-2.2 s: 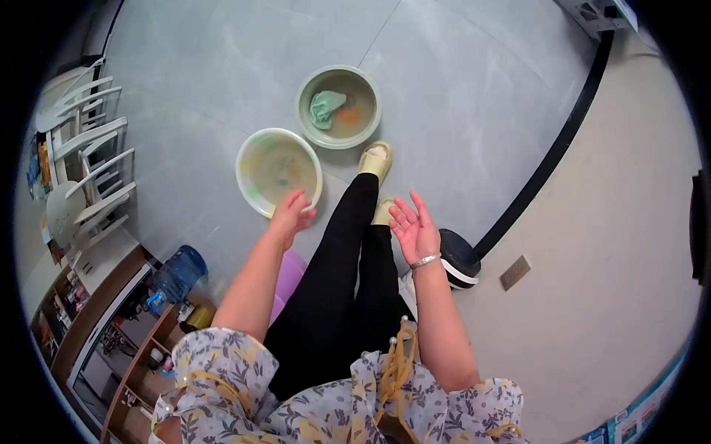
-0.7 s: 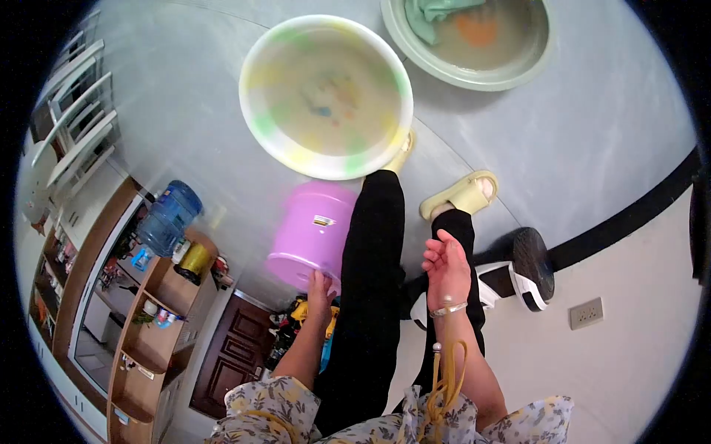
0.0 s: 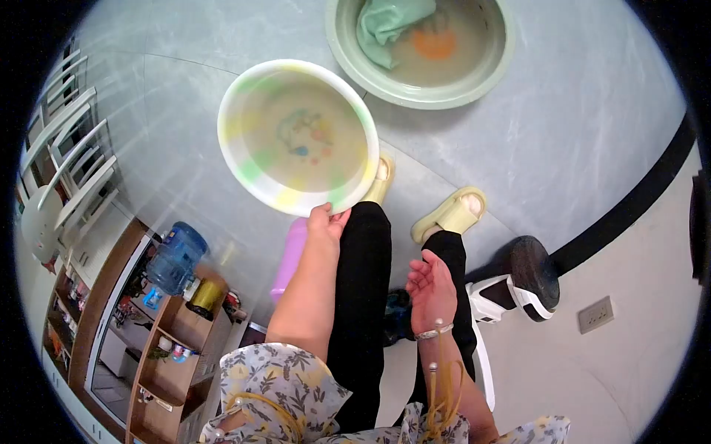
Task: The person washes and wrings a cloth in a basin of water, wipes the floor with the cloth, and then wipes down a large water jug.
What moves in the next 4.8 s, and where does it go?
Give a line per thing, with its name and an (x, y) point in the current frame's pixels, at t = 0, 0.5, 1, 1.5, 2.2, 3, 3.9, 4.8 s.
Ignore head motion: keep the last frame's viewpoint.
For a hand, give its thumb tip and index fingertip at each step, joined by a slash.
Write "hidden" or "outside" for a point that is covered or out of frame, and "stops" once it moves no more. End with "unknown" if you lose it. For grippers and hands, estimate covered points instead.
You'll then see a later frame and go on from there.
white basin with green and yellow patches: (298, 138) (279, 120) (260, 97) (252, 94) stops
purple plastic stool: (291, 258) (291, 258) (291, 258) (291, 258) (379, 251) (308, 240) stops
left hand: (329, 202)/(331, 199) (289, 191)/(288, 187) (234, 159)/(234, 157) (260, 266)/(262, 275) (311, 279)/(312, 283) (315, 182)/(302, 177) (280, 189)/(273, 193) (281, 191)/(281, 191)
right hand: (439, 261)/(425, 252) (432, 256)/(418, 247) (434, 260)/(417, 250) (435, 259)/(419, 251) (502, 262)/(480, 235) (506, 379)/(518, 351) (511, 356)/(510, 323) (504, 358)/(502, 334)

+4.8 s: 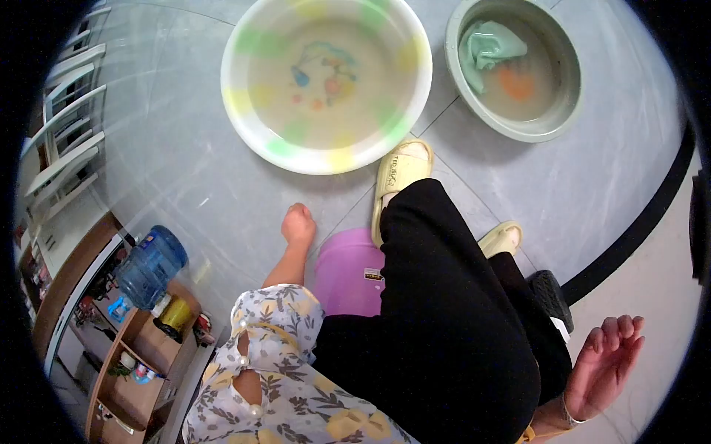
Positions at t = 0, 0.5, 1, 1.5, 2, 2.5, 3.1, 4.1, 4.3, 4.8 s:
left hand: (305, 211)/(305, 211) (346, 181)/(312, 204) (306, 204)/(308, 204) (318, 206)/(309, 204) (316, 202)/(314, 205) (292, 209)/(291, 210) (294, 177)/(295, 179) (641, 96)/(634, 94) (627, 113)/(621, 111) (487, 124)/(505, 119)
right hand: (640, 338)/(638, 320) (641, 341)/(639, 327) (641, 342)/(640, 327) (642, 339)/(642, 321) (644, 339)/(641, 324) (648, 356)/(646, 344) (644, 254)/(644, 235) (636, 130)/(626, 123) (632, 129)/(622, 123) (608, 98)/(597, 88)

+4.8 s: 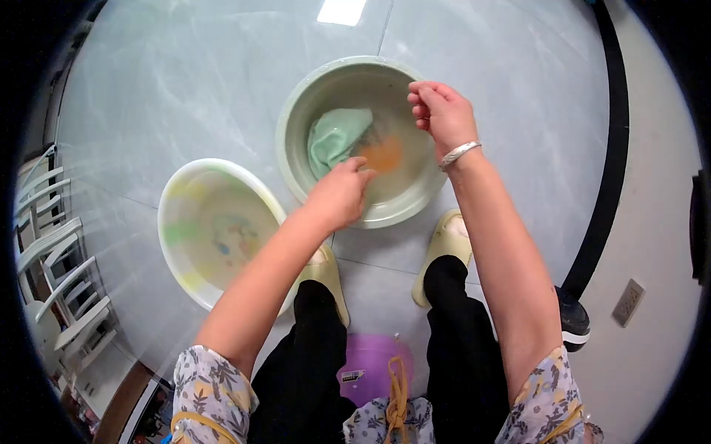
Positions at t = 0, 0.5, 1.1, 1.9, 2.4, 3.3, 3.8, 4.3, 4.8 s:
mint green cloth: (336, 138) (331, 132) (313, 106) (335, 142) (373, 105) (369, 136) (465, 127) (472, 124) (462, 128)
left hand: (358, 189)/(372, 173) (334, 173)/(333, 157) (296, 116)/(321, 122) (296, 99)/(370, 118) (327, 109)/(362, 120) (318, 123)/(340, 118) (293, 108)/(309, 102) (288, 109)/(313, 100) (362, 160)/(366, 123)
right hand: (422, 87)/(410, 89) (363, 114)/(355, 114) (308, 142)/(307, 137) (337, 124)/(333, 106) (368, 84)/(368, 97) (383, 100)/(351, 103) (499, 92)/(450, 82) (509, 94)/(462, 79) (500, 95)/(448, 82)

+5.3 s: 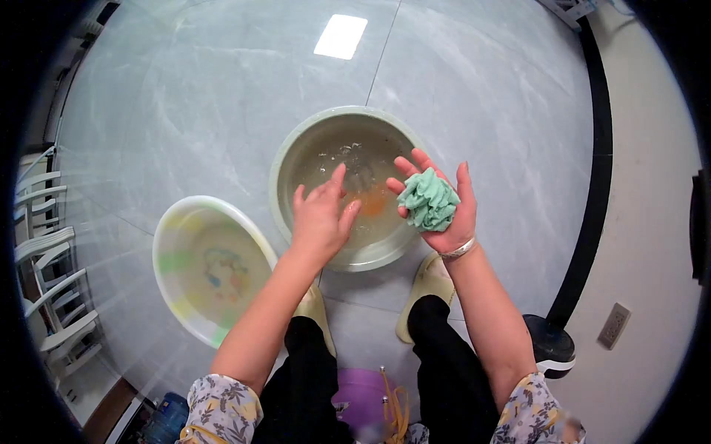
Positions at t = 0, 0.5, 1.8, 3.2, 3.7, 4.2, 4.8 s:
mint green cloth: (429, 201) (429, 201) (461, 194) (472, 184) (458, 185) (440, 190) (377, 203)
left hand: (352, 209)/(348, 173) (390, 198)/(387, 182) (316, 211)/(315, 207) (307, 213)/(315, 172) (319, 181)/(319, 150) (311, 172)/(314, 165) (328, 183)/(376, 188)
right hand: (466, 162)/(415, 153) (470, 159)/(414, 152) (501, 159)/(450, 131) (519, 156)/(471, 121) (502, 155)/(454, 127) (486, 157)/(433, 134) (409, 190)/(384, 166)

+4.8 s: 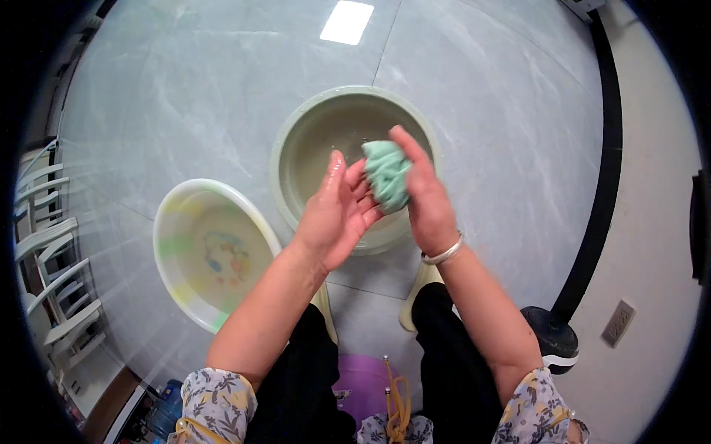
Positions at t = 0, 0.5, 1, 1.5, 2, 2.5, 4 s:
mint green cloth: (387, 174) (389, 182) (391, 188) (413, 180) (425, 172) (421, 174) (451, 176)
left hand: (336, 151)/(386, 161) (334, 169)/(415, 188) (355, 209)/(372, 227) (366, 240)/(381, 257) (357, 193)/(358, 146) (356, 202)/(370, 187) (354, 263)/(349, 279)
right hand: (422, 161)/(395, 137) (378, 171)/(382, 179) (396, 162)/(393, 174) (429, 146)/(410, 153) (445, 137)/(420, 142) (441, 140)/(418, 144) (463, 149)/(458, 152)

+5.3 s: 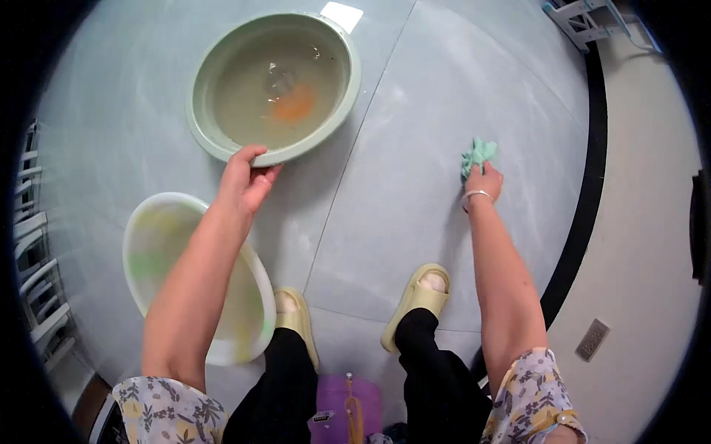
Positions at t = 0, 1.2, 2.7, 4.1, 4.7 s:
pale green basin: (273, 89) (269, 60) stops
mint green cloth: (478, 157) (358, 211) (380, 213) (378, 225) (375, 222)
left hand: (261, 146)/(264, 146) (294, 183)/(299, 181) (327, 197)/(331, 193) (257, 61)/(256, 64) outside
right hand: (472, 166)/(482, 162) (373, 222)/(362, 211) (393, 218)/(381, 205) (398, 227)/(381, 217) (392, 226)/(379, 214)

